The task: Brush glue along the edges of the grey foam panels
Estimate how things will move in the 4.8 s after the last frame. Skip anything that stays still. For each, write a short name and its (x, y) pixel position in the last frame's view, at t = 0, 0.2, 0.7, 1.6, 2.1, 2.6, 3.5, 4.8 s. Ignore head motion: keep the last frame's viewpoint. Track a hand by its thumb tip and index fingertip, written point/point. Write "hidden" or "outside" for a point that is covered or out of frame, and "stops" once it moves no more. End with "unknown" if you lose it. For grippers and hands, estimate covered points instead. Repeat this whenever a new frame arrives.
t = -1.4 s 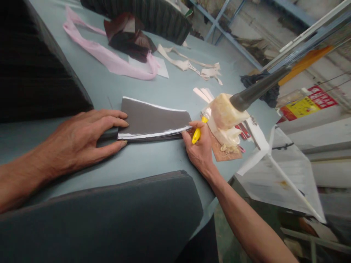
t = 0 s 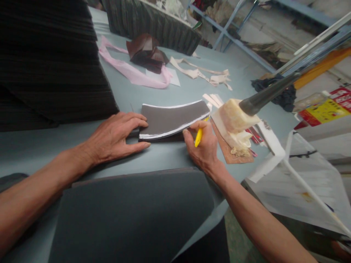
yellow-handled glue brush: (201, 132) (200, 129) (208, 126) (215, 125) (221, 116) (215, 109) (305, 123) hidden
grey foam panel with glued edges: (172, 121) (172, 121) (171, 120) (172, 116) (172, 116) (170, 118) (208, 135) hidden
left hand: (148, 143)/(147, 128) (150, 142)/(148, 127) (148, 138)/(149, 126) (146, 128)/(146, 124) (146, 128)/(147, 124) (147, 131)/(147, 123) (134, 126)/(133, 106) unknown
right hand: (187, 131)/(192, 127) (188, 130)/(192, 124) (190, 126)/(199, 122) (190, 128)/(204, 123) (200, 121)/(212, 112) (199, 118)/(208, 108) (251, 125)/(285, 126) unknown

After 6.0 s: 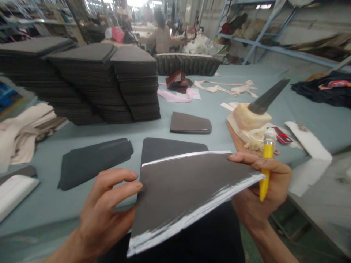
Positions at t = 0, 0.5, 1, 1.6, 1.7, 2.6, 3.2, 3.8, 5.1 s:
yellow-handled glue brush: (267, 162) (251, 150) (236, 147) (227, 149) (225, 150) (229, 152) (228, 152) (223, 149) (224, 150)
grey foam panel with glued edges: (189, 191) (169, 147) (178, 149) (177, 152) (174, 152) stops
left hand: (134, 194)/(139, 189) (125, 153)/(109, 146) (144, 152)/(142, 152) (146, 153)/(147, 153) (147, 152)/(146, 152) (149, 154)/(144, 147) (150, 151)/(146, 147) (149, 148)/(148, 147) (149, 152)/(149, 152)
right hand: (225, 166)/(254, 170) (213, 150)/(238, 148) (208, 147)/(226, 142) (206, 153)/(218, 146) (206, 152)/(217, 148) (208, 152)/(219, 148) (207, 151)/(218, 148) (203, 147)/(213, 145) (209, 150)/(215, 149)

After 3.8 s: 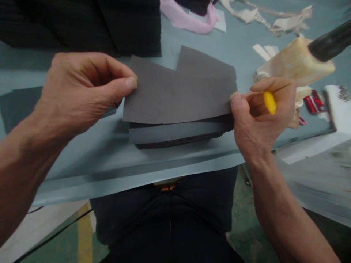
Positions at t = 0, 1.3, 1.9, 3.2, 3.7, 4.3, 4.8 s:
yellow-handled glue brush: (268, 96) (266, 99) (266, 101) (267, 104) (265, 104) (262, 105) (251, 111)
grey foam panel with glued edges: (178, 95) (179, 99) (180, 99) (181, 104) (181, 103) (182, 104) (183, 106)
left hand: (138, 83)/(137, 85) (139, 89)/(140, 93) (141, 89)/(141, 92) (140, 96)/(141, 97) (141, 96)/(141, 99) (141, 97)/(142, 99) (140, 93)/(141, 97)
right hand: (229, 94)/(248, 91) (235, 101)/(248, 99) (239, 101)/(249, 101) (239, 104)/(249, 102) (238, 104)/(248, 104) (238, 104)/(246, 105) (235, 105)/(236, 111)

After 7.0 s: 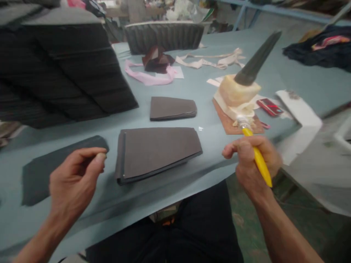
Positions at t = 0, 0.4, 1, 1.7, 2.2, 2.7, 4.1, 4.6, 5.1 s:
yellow-handled glue brush: (254, 150) (228, 145) (201, 142) (197, 142) (196, 142) (198, 142) (194, 142) (217, 137) (214, 127)
grey foam panel with glued edges: (161, 150) (161, 150) (161, 150) (161, 150) (161, 150) (161, 150) (154, 147) (154, 145) (154, 143)
left hand: (100, 155)/(101, 154) (126, 193)/(108, 153) (136, 188)/(114, 145) (131, 181)/(118, 149) (131, 181)/(118, 149) (125, 178)/(127, 159) (120, 168)/(127, 160) unknown
right hand: (235, 138)/(230, 148) (207, 147)/(216, 142) (188, 143)/(197, 137) (178, 149)/(188, 138) (177, 152)/(185, 139) (176, 154)/(183, 141) (168, 164)/(176, 147) (182, 151)/(197, 137) (192, 124)/(204, 128)

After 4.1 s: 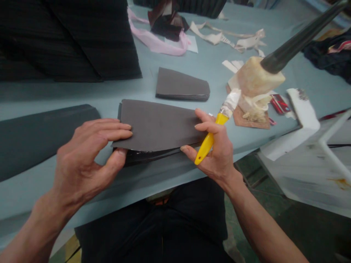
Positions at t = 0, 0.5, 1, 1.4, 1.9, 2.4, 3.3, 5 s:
yellow-handled glue brush: (217, 127) (249, 124) (250, 112) (249, 104) (268, 93) (244, 117) (232, 124) (227, 124)
grey foam panel with glued edges: (162, 128) (163, 125) (164, 121) (165, 120) (159, 103) (162, 116) (165, 129) (163, 130)
right hand: (179, 148)/(193, 130) (199, 135)/(223, 121) (225, 103)/(232, 111) (211, 106)/(230, 105) (219, 94)/(239, 94) (208, 116)/(226, 116) (203, 123)/(220, 126) (201, 125)/(215, 125)

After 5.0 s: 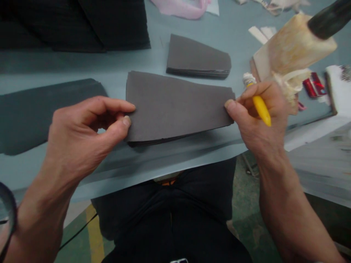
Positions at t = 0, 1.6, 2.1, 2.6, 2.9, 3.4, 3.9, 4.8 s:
yellow-handled glue brush: (257, 100) (256, 97) (255, 95) (276, 82) (224, 90) (210, 99) (208, 100) (206, 99)
right hand: (221, 103)/(239, 102) (220, 99)/(234, 96) (218, 103)/(232, 97) (226, 94)/(238, 87) (192, 108)/(197, 100) (188, 112)/(188, 108) (186, 113)/(186, 108) (185, 111)/(185, 102)

